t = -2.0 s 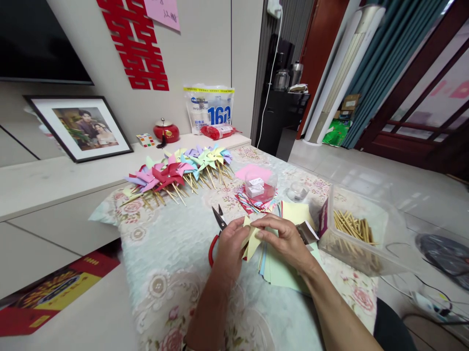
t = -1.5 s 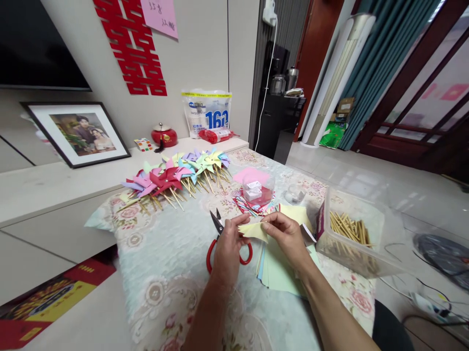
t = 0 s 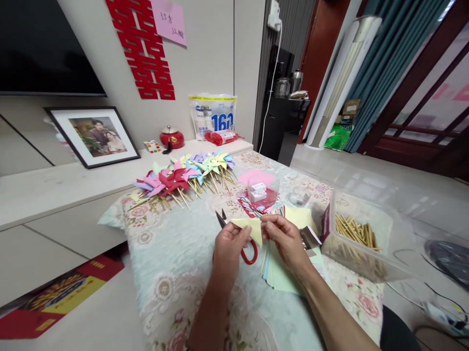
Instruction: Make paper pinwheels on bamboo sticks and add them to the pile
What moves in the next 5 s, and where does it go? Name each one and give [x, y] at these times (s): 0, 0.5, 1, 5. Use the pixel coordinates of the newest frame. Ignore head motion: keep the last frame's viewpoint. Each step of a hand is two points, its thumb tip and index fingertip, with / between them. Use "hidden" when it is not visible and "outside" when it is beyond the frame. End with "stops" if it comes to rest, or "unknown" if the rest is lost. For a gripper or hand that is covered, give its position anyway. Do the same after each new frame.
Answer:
yellow paper square: [251, 228] [225, 225] [207, 238] [239, 228]
red-handled scissors: [226, 227] [226, 227] [219, 240] hidden
left hand: [252, 226]/[248, 225] [226, 222]/[221, 223] [204, 228]/[202, 233] [242, 229]/[239, 230]
right hand: [263, 225]/[261, 223] [243, 251]/[235, 245] [242, 239]/[238, 238] unknown

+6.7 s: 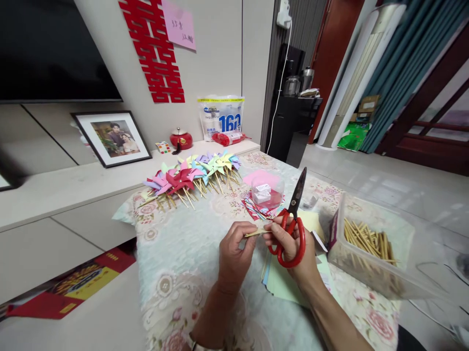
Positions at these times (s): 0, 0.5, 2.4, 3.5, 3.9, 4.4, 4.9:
yellow paper square: [256, 233] [272, 259] [238, 234] [241, 233] [241, 234] [237, 231] [240, 235]
red-handled scissors: [290, 222] [294, 228] [291, 288] [290, 288] [293, 288] stops
left hand: [255, 235]/[258, 231] [256, 230]/[263, 229] [237, 231]/[232, 233] stops
right hand: [272, 223]/[273, 221] [281, 236]/[277, 237] [297, 313]/[296, 306] [294, 318]/[297, 308] [294, 321]/[300, 311] [299, 322]/[293, 308] [301, 324]/[289, 305]

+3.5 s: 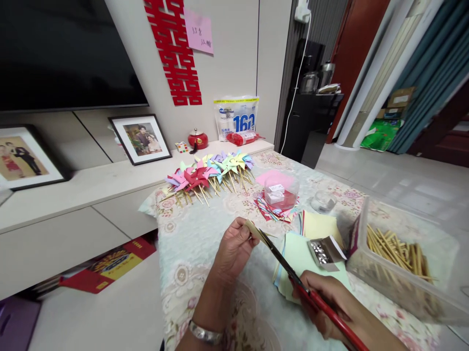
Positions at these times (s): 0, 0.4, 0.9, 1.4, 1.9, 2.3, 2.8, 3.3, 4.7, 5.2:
yellow paper square: [254, 231] [254, 232] [250, 228] [253, 233] [252, 229] [252, 231] [251, 232] [256, 233] [246, 227] [244, 228]
red-handled scissors: [304, 291] [307, 291] [309, 291] [310, 291] [314, 290] [310, 290] [307, 289] [305, 289] hidden hidden
left hand: [252, 228]/[247, 228] [251, 229]/[247, 228] [249, 227]/[243, 226] [248, 227]/[243, 227] [248, 225]/[243, 225] [249, 228]/[244, 228] [248, 229]/[243, 228] [252, 230]/[248, 230] [242, 225]/[236, 224] [240, 226]/[234, 229]
right hand: [307, 321]/[311, 313] [307, 324]/[313, 316] [313, 326]/[306, 312] [315, 329]/[302, 309] [318, 327]/[310, 313] [318, 320]/[311, 314] unknown

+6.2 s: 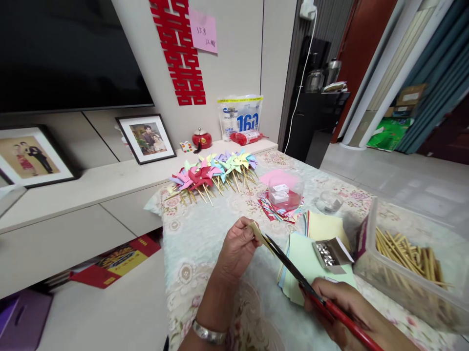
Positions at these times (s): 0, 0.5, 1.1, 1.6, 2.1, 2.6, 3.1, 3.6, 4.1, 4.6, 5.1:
yellow paper square: [259, 234] [258, 234] [259, 234] [258, 232] [257, 232] [256, 232] [240, 212] [244, 213] [270, 223] stops
red-handled scissors: [317, 296] [315, 296] [314, 294] [312, 291] [310, 289] [309, 291] [289, 264] [244, 271] [252, 272] stops
left hand: [255, 230]/[251, 230] [255, 229]/[250, 230] [255, 229]/[250, 228] [254, 229]/[249, 228] [254, 229]/[250, 227] [254, 228]/[250, 228] [235, 219]/[230, 218] [236, 219]/[232, 219] [263, 227]/[256, 228] stops
right hand: [324, 323]/[316, 311] [318, 330]/[317, 325] [321, 321]/[320, 321] [314, 327]/[326, 321] [313, 325]/[326, 325] [315, 321]/[318, 323] [277, 279]/[285, 287] [255, 271]/[256, 269] [274, 232]/[276, 209] [279, 231]/[279, 210] [278, 229]/[279, 210]

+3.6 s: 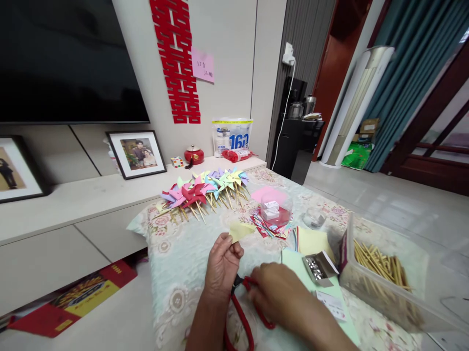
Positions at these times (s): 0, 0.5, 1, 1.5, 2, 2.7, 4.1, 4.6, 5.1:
yellow paper square: [241, 231] [266, 239] [265, 240] [266, 241] [266, 240] [269, 246] [266, 247] [269, 247] [262, 250]
left hand: [235, 237]/[230, 237] [259, 243]/[252, 245] [259, 244]/[253, 247] [259, 245]/[253, 247] [261, 245]/[254, 248] [274, 253]/[261, 231] [259, 239]/[264, 239] [272, 254]/[267, 233] [265, 243]/[260, 247]
right hand: [253, 290]/[253, 288] [270, 248]/[270, 226] [274, 247]/[273, 226] [274, 245]/[272, 227] [276, 245]/[273, 227] [278, 245]/[275, 229] [276, 250]/[271, 233] [277, 249]/[276, 237] [272, 251]/[269, 241]

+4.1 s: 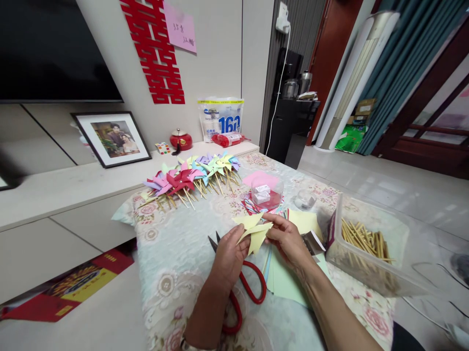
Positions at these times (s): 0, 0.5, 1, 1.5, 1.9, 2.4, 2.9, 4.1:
yellow paper square: [254, 230] [257, 230] [249, 233] [247, 229] [256, 226] [254, 217] [246, 225] [255, 221]
left hand: [247, 223]/[253, 223] [258, 237]/[255, 217] [251, 227]/[247, 230] [249, 226]/[243, 230] [249, 226]/[249, 222] [249, 224]/[253, 222] [244, 224]/[249, 215] [252, 228]/[253, 220]
right hand: [264, 233]/[260, 216] [265, 232]/[264, 221] [260, 234]/[257, 224] [258, 229]/[262, 237] [262, 224]/[270, 234] [265, 224]/[264, 229] [256, 234]/[249, 236] [267, 222]/[279, 201]

